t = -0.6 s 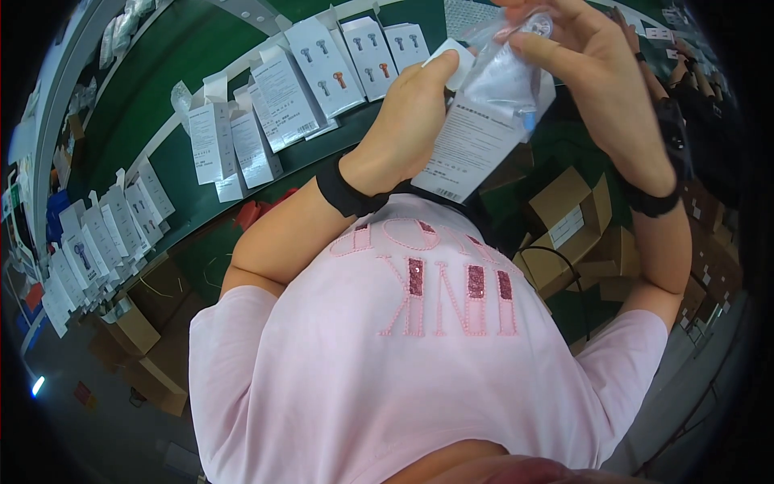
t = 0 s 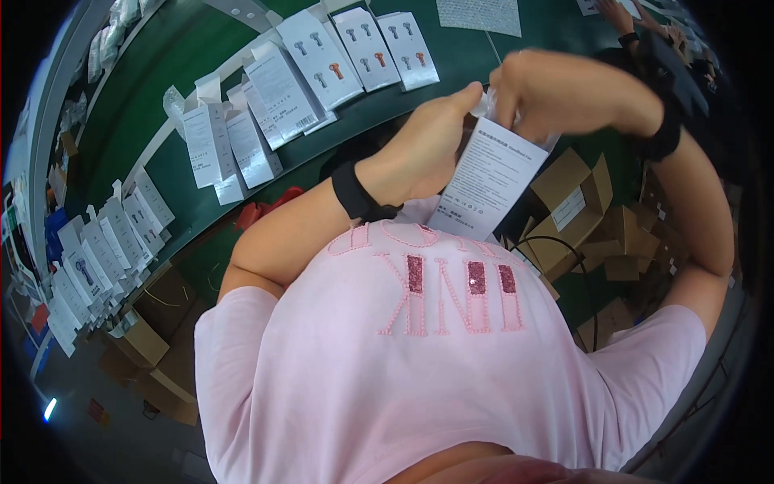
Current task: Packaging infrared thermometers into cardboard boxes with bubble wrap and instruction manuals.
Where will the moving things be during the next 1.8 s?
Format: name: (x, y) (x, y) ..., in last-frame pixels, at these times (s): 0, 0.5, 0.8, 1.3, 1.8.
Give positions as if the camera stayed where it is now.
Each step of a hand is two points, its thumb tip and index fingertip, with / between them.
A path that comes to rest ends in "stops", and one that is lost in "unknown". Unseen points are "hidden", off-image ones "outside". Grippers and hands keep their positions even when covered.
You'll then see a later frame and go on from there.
white printed thermometer box: (490, 179) (484, 157) (494, 168) (493, 167) hidden
bubble-wrapped thermometer: (503, 90) (497, 113) hidden hidden hidden
left hand: (474, 86)/(502, 111) (470, 148)/(454, 74) (492, 158)/(499, 112) (492, 159)/(486, 99) (406, 191)/(401, 179)
right hand: (527, 139)/(521, 137) (579, 84)/(578, 37) (551, 139)/(525, 83) (511, 157)/(514, 99) (535, 48)/(545, 53)

